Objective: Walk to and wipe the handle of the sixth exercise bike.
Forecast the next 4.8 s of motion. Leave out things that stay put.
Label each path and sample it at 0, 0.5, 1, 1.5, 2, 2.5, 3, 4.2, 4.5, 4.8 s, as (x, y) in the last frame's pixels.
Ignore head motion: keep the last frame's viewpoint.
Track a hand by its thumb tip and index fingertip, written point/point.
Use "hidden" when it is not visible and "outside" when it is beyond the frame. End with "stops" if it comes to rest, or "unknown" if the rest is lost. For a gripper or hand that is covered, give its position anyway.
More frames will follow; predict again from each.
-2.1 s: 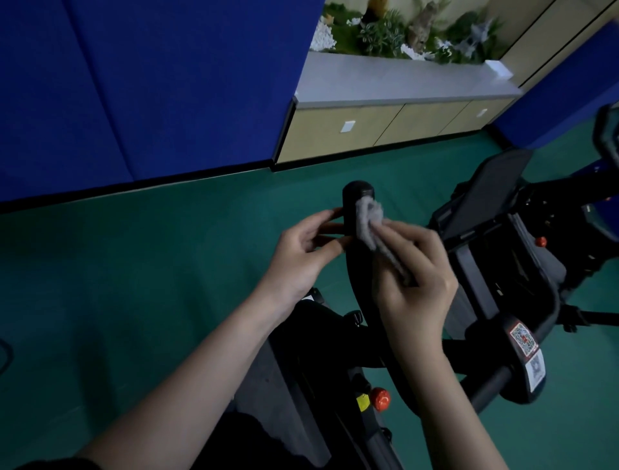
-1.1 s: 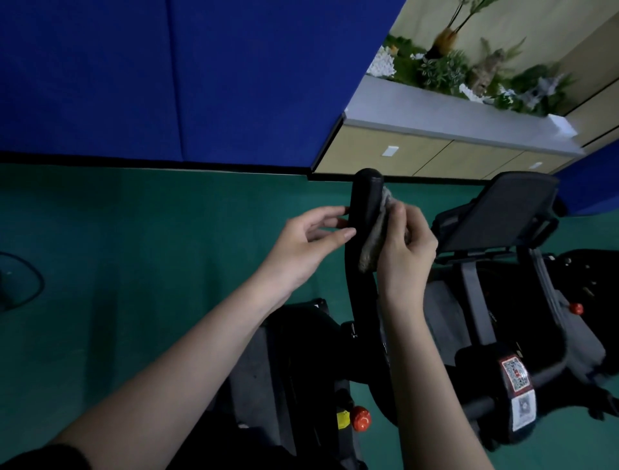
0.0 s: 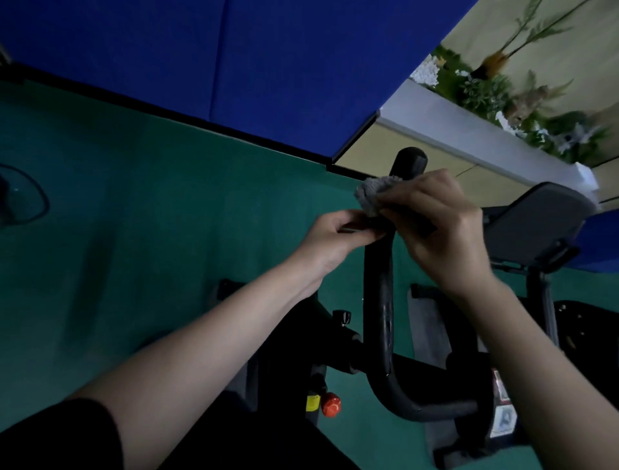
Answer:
gray cleaning cloth: (375, 194) (361, 196) (372, 191) (409, 146) (420, 177) (394, 227) (415, 246) (392, 281) (394, 287) (393, 286)
left hand: (379, 232)/(383, 222) (386, 234)/(383, 228) (386, 233)/(384, 222) (384, 231)/(385, 226) (386, 233)/(382, 228) (388, 185)/(385, 181) (407, 185)/(404, 167) (415, 215)/(398, 214) (419, 210)/(398, 210) (416, 210)/(396, 209)
right hand: (388, 203)/(386, 193) (373, 196)/(371, 197) (366, 185)/(366, 183) (412, 122)/(410, 130) (417, 166)/(403, 160) (415, 209)/(403, 205) (422, 236)/(422, 234) (402, 250)/(385, 254) (395, 260)/(378, 265) (407, 271)/(402, 281)

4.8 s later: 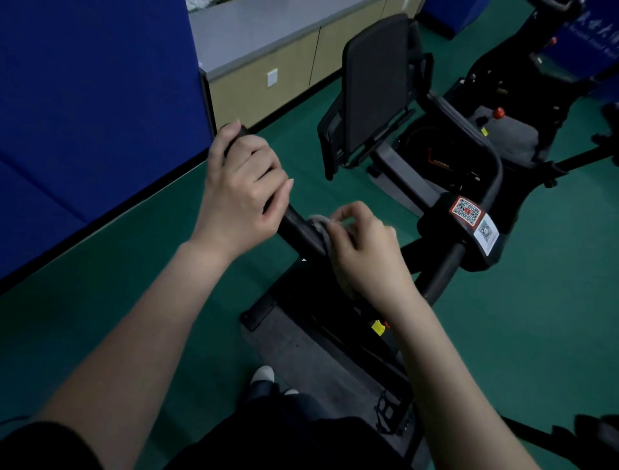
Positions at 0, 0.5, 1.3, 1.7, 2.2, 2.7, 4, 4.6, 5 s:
gray cleaning cloth: (327, 240) (347, 247) (333, 256) (341, 315) (280, 260) (280, 267) (337, 265) (385, 308) (400, 325)
left hand: (283, 168)/(270, 179) (281, 167)/(269, 179) (288, 185)/(278, 181) (286, 190)/(277, 186) (278, 189)/(279, 180) (270, 184)/(283, 177) (300, 232)/(310, 222) (312, 238)/(314, 226) (339, 264)/(341, 247)
right hand: (324, 219)/(330, 228) (343, 254)/(346, 241) (329, 264)/(342, 250) (352, 326)/(359, 325) (300, 263)/(305, 254) (293, 256)/(308, 258) (329, 272)/(341, 259) (373, 320)/(390, 305) (395, 323)/(412, 321)

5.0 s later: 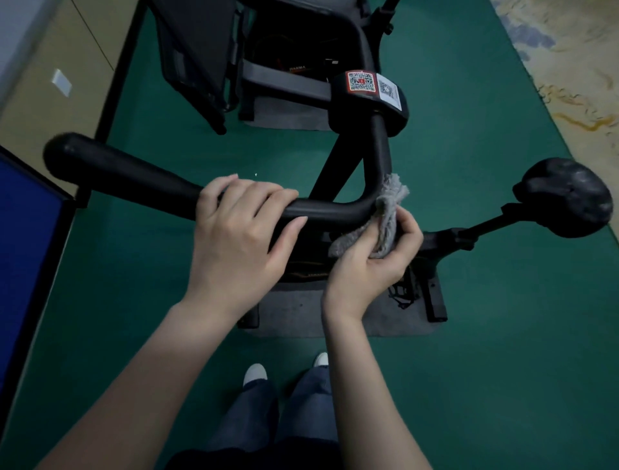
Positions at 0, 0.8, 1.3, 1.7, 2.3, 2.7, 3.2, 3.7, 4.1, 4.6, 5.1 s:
gray cleaning cloth: (383, 219) (385, 200) (355, 184) (323, 182) (405, 192) (384, 221) (346, 261) (392, 224) (399, 166) (393, 121) (359, 131)
left hand: (297, 209)/(286, 193) (308, 199)/(288, 197) (310, 200)/(290, 198) (308, 203)/(288, 196) (305, 203)/(286, 195) (302, 201)/(285, 194) (304, 201)/(285, 195) (361, 193)/(338, 186) (361, 187)/(345, 195) (362, 185)/(346, 189) (381, 181)/(356, 189)
right hand: (378, 220)/(390, 208) (385, 204)/(387, 187) (365, 180)/(348, 179) (312, 190)/(305, 196) (409, 199)/(398, 186) (382, 208)/(384, 190) (344, 241)/(342, 220) (392, 216)/(402, 201) (402, 173)/(395, 151) (395, 126)/(381, 111) (359, 125)/(351, 128)

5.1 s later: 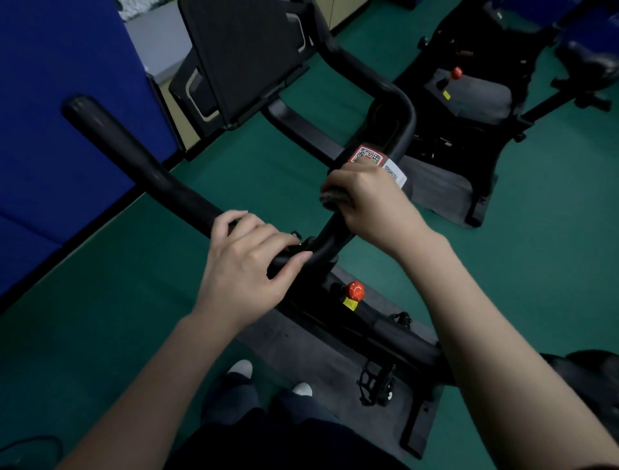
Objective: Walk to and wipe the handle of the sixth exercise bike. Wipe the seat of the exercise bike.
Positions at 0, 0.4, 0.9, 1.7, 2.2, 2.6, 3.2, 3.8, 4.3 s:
gray cleaning cloth: (334, 198) (365, 241) (346, 259) (333, 188) (309, 230) (335, 199) (385, 284) outside outside
left hand: (307, 246)/(293, 242) (307, 245)/(292, 243) (305, 243)/(291, 245) (305, 245)/(290, 248) (306, 246)/(288, 249) (308, 246)/(291, 250) (323, 278)/(317, 249) (354, 409)/(369, 369) outside
right hand: (334, 192)/(329, 192) (364, 238)/(368, 227) (349, 249)/(354, 239) (351, 194)/(336, 182) (319, 227)/(297, 238) (349, 199)/(340, 194) (389, 289)/(382, 276) outside outside

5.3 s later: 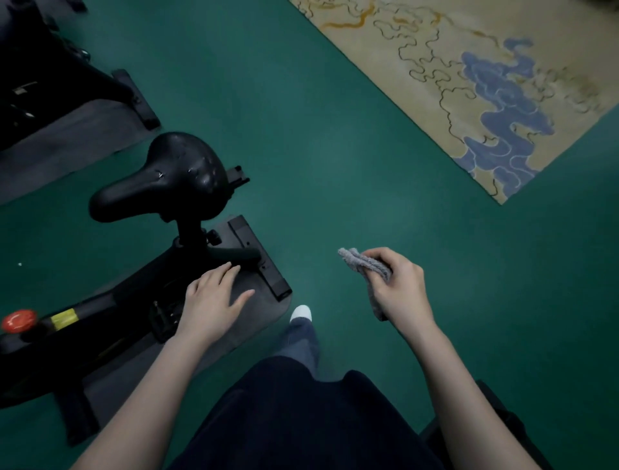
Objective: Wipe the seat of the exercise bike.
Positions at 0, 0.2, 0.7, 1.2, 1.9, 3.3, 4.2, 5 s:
gray cleaning cloth: (368, 266) (373, 217) (349, 134) (357, 71) (260, 66) (114, 197) (137, 215) (81, 210)
left hand: (251, 286)/(237, 260) (278, 234)/(262, 212) (266, 190)/(240, 181) (298, 150)/(268, 151) (242, 170)/(217, 188) (171, 190)/(164, 196) (180, 189)/(168, 197) (185, 197)/(171, 199)
right hand: (368, 266)/(358, 260) (372, 216)/(365, 214) (347, 136)/(341, 134) (354, 74)/(351, 73) (261, 73)/(256, 68) (112, 185)/(111, 200) (128, 208)/(139, 226) (82, 210)/(81, 215)

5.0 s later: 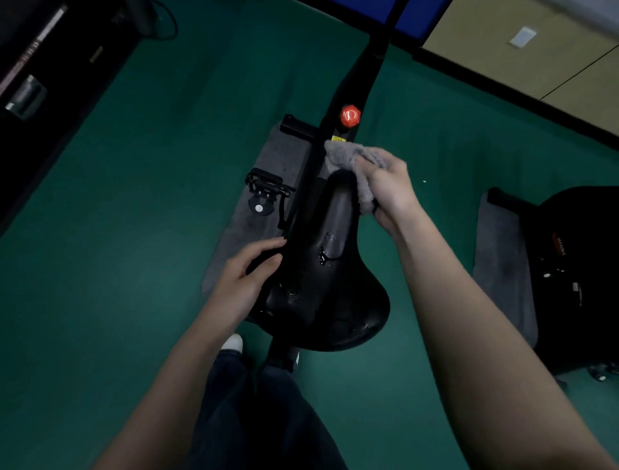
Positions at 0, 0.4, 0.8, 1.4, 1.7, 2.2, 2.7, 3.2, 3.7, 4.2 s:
gray cleaning cloth: (354, 165) (370, 242) (321, 260) (367, 251) (378, 277) (378, 266) (384, 280) (390, 308) (366, 285) (354, 286)
left hand: (280, 255)/(289, 239) (282, 258)/(291, 240) (281, 258)/(290, 242) (282, 257)/(292, 241) (281, 256)/(292, 241) (279, 257)/(290, 242) (278, 258)/(289, 242) (279, 255)/(291, 243) (279, 352)/(265, 252) (271, 342)/(265, 250)
right hand: (354, 166)/(349, 159) (368, 241)/(363, 232) (339, 270)/(322, 260) (377, 257)/(365, 239) (386, 283)/(377, 265) (382, 261)/(376, 253) (380, 266)/(377, 261) (397, 302)/(393, 293) (368, 291)/(367, 280) (353, 295)/(353, 282)

